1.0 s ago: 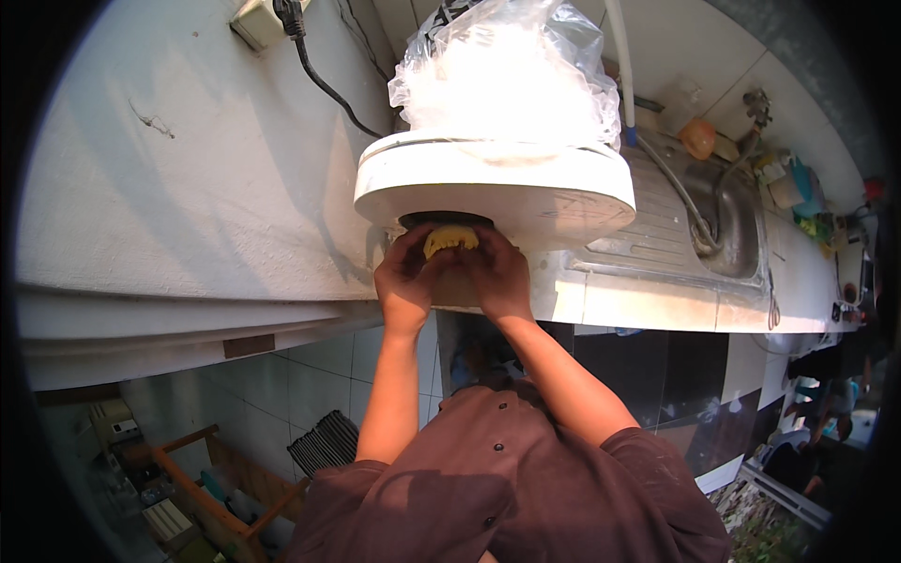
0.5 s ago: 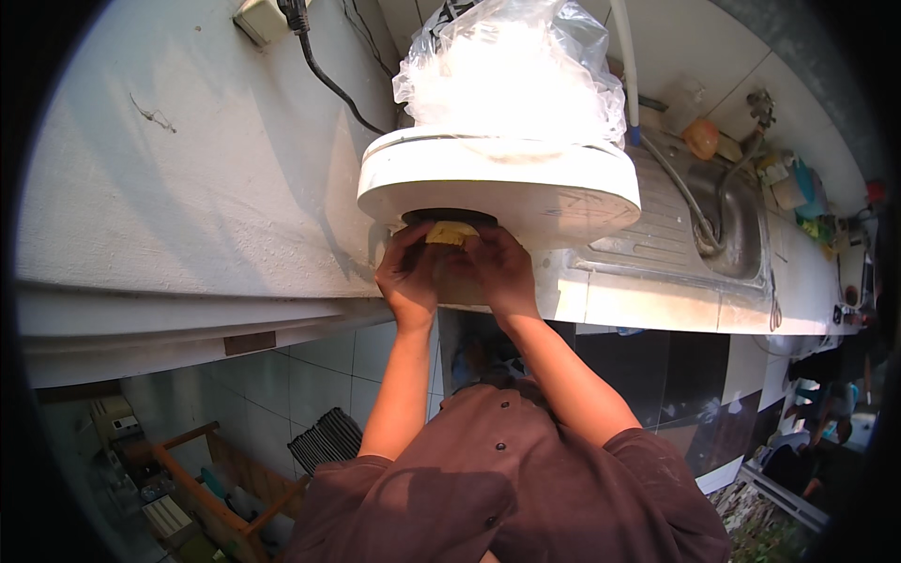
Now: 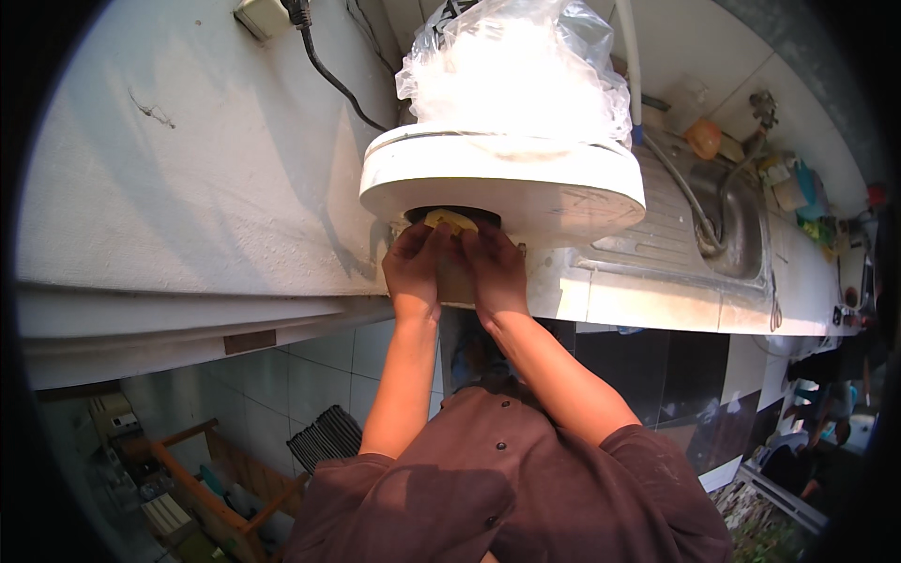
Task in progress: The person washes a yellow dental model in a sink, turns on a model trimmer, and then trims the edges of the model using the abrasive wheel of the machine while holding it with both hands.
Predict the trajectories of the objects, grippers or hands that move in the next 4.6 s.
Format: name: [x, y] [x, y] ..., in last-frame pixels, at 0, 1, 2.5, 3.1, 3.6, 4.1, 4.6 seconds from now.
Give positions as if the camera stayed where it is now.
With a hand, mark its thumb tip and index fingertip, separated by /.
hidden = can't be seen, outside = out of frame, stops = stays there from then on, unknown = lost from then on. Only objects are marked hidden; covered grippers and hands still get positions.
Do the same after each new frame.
yellow dental model: [450, 221] [451, 217] [448, 215] [447, 215] [454, 212] [454, 245] [461, 250]
left hand: [442, 228]/[438, 219] [444, 220]/[439, 220] [432, 219]/[432, 217] [430, 220]/[435, 214] [437, 216]/[434, 217] [428, 245]/[438, 233] [459, 268]/[449, 229]
right hand: [470, 234]/[467, 225] [470, 226]/[465, 222] [466, 222]/[462, 221] [466, 222]/[461, 221] [472, 218]/[464, 222] [480, 244]/[476, 261] [490, 242]/[482, 263]

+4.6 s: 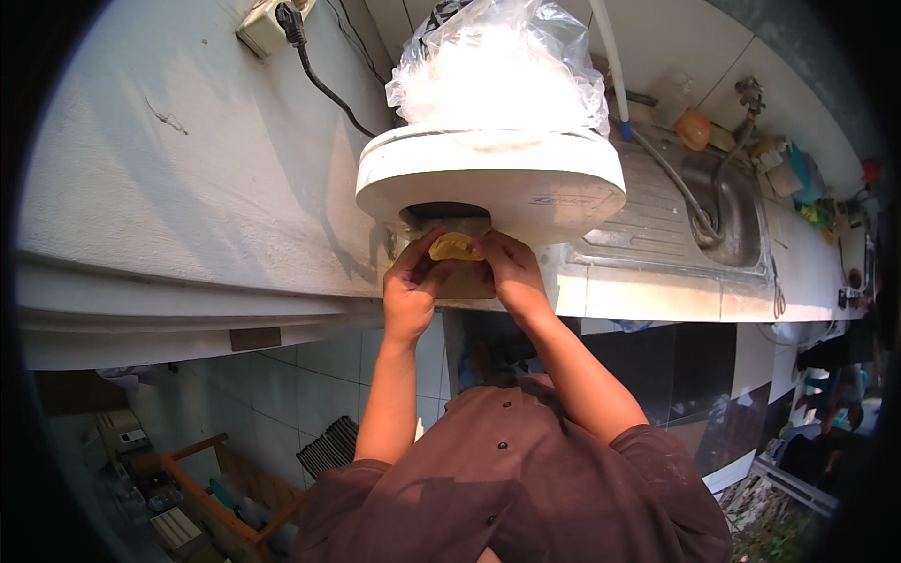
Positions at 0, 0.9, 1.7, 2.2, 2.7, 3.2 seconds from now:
yellow dental model: [455, 248] [449, 247] [455, 248] [464, 256] [498, 269] [548, 254]
left hand: [453, 265]/[442, 229] [454, 262]/[433, 245] [452, 263]/[444, 258] [466, 265]/[457, 223] [499, 275]/[468, 225] [399, 232]/[394, 226]
right hand: [481, 239]/[476, 260] [482, 231]/[472, 244] [475, 254]/[472, 232] [484, 280]/[487, 269] [516, 261]/[504, 248] [565, 246]/[549, 238]

